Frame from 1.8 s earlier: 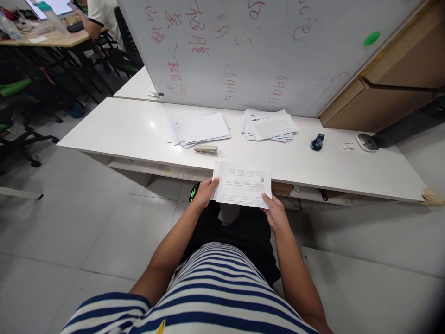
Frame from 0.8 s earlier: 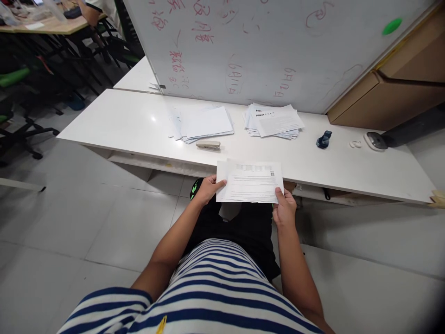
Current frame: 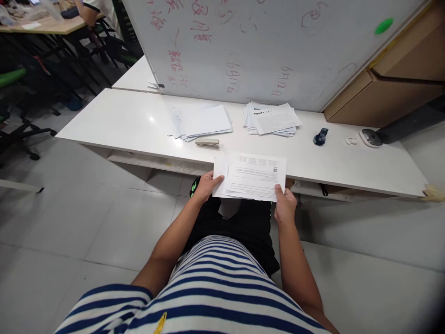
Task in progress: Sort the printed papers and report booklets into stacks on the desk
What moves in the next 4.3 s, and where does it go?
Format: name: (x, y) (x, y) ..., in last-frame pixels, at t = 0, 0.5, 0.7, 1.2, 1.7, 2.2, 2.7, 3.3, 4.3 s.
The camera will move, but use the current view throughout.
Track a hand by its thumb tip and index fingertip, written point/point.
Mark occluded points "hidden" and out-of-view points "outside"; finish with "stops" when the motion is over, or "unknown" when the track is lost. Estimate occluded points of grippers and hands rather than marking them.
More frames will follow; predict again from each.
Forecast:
white printed paper set: (250, 176) (244, 176) (254, 168) (253, 140) (250, 144) (249, 167) (236, 164) (237, 165) (255, 175)
left hand: (225, 176)/(224, 173) (229, 178)/(224, 168) (232, 168)/(231, 161) (239, 144)/(237, 147) (236, 151)/(234, 154) (213, 148)/(217, 137) (208, 151)/(216, 143) (211, 151)/(219, 144) (221, 163)/(227, 159)
right hand: (277, 185)/(275, 186) (259, 185)/(262, 178) (268, 172)/(268, 166) (263, 148)/(262, 146) (261, 153)/(260, 151) (260, 175)/(261, 169) (247, 172)/(246, 166) (246, 171)/(246, 165) (266, 185)/(265, 176)

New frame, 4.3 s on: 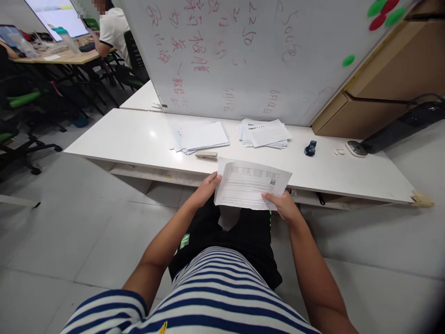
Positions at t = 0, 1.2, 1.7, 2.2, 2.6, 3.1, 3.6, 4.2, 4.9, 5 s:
white printed paper set: (251, 185) (246, 153) (243, 162) (219, 146) (203, 138) stops
PONY testing report cover sheet: (269, 134) (269, 134) (269, 134) (269, 134) (269, 134) (269, 133) (265, 133) (249, 172) (248, 163) (250, 164)
left hand: (219, 174)/(225, 170) (235, 157)/(233, 154) (230, 168)/(228, 170) (192, 172)/(204, 174) (207, 192)/(213, 191) (218, 189)/(224, 188) (224, 189)/(229, 189) (227, 170)/(224, 171) (235, 166)/(234, 161) (235, 166)/(234, 161)
right hand: (262, 194)/(262, 185) (254, 164)/(256, 160) (254, 173)/(255, 166) (241, 146)/(242, 147) (218, 137)/(221, 139) (249, 145)/(258, 139) (261, 144)/(258, 144) unknown

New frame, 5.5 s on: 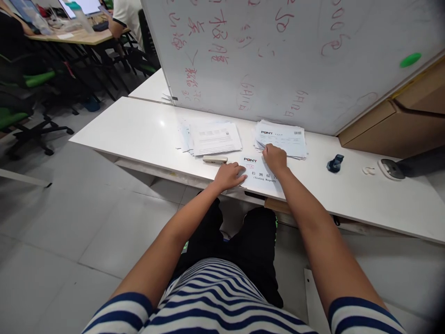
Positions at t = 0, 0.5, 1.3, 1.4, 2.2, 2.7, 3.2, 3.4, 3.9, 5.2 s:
pale blue PONY form sheet: (282, 139) (283, 140) (267, 174) (265, 174) (264, 175) (263, 175) (261, 180) (254, 179) (255, 180) hidden
pale blue PONY table sheet: hidden hidden (282, 140) (282, 140) (281, 138) (270, 141) (318, 163) (291, 179) (293, 184) (269, 182)
left hand: (246, 176)/(244, 170) (246, 176)/(244, 170) (239, 164)/(242, 162) (239, 164)/(240, 160) (245, 172)/(243, 168) (245, 172)/(244, 169) (245, 176)/(245, 172) (244, 173)/(244, 171) stops
right hand: (268, 150)/(266, 150) (268, 147)/(266, 148) (245, 183)/(244, 180) (244, 182)/(242, 180) (268, 152)/(265, 145) (276, 147)/(276, 146) (334, 185)/(333, 174) (307, 193)/(310, 191) (300, 205)/(296, 207) (297, 150)/(297, 152)

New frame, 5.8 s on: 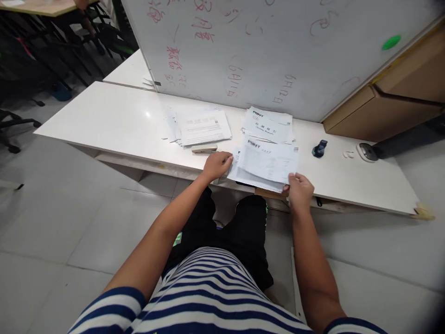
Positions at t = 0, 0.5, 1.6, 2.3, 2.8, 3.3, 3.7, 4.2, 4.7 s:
beige stapler: (204, 148) (204, 148) (204, 148) (204, 148) (204, 148) (213, 154) (221, 154) hidden hidden
PONY report pages with table: (268, 161) (258, 170) (270, 147) (256, 153) (255, 180) (247, 197) (240, 188) (237, 187) (235, 185)
left hand: (231, 157)/(233, 157) (227, 176)/(229, 187) (244, 151)/(243, 143) (236, 158)/(236, 158) (230, 169)/(230, 164) (215, 159)/(219, 153) (227, 144)/(227, 143) (227, 147)/(229, 141) (227, 149)/(229, 143)
right hand: (290, 172)/(290, 173) (283, 186)/(286, 189) (285, 161)/(283, 154) (262, 167)/(260, 164) (266, 190)/(266, 185) (258, 206)/(256, 200) (250, 197)/(249, 191) (248, 195)/(247, 189) (247, 191)/(246, 187)

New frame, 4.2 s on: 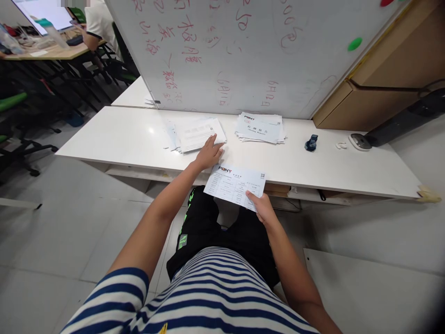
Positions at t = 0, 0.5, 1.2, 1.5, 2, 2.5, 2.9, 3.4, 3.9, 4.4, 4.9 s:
PONY report pages with table: (235, 186) (233, 184) (233, 183) (234, 183) (235, 183) (233, 183) (233, 184) (234, 185) (255, 192) (253, 190) (253, 183)
right hand: (246, 191)/(246, 188) (244, 189)/(244, 186) (244, 189)/(243, 186) (245, 187)/(244, 184) (245, 187)/(245, 184) (243, 189)/(243, 185) (243, 188)/(244, 185) (246, 188)/(246, 185) (268, 199)/(266, 193) (264, 197)/(264, 190) (265, 192)/(267, 186)

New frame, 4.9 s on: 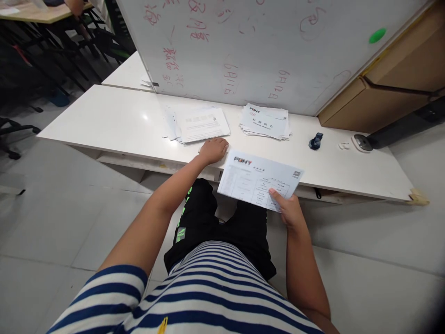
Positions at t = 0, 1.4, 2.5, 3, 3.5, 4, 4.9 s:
PONY report pages with table: (259, 180) (205, 124) stops
PONY testing report booklet: (266, 121) (265, 122) (255, 153) (261, 170) (257, 166) (253, 170) (248, 182)
left hand: (228, 146)/(229, 146) (232, 145)/(227, 149) (245, 156)/(246, 156) (245, 183)/(240, 173) (233, 177)/(230, 182) (228, 172)/(234, 174) (232, 188)/(232, 183)
right hand: (271, 189)/(272, 183) (253, 132)/(257, 132) (260, 174)/(256, 173) (244, 185)/(242, 177) (258, 181)/(251, 169) (239, 188)/(241, 174) (261, 186)/(260, 179)

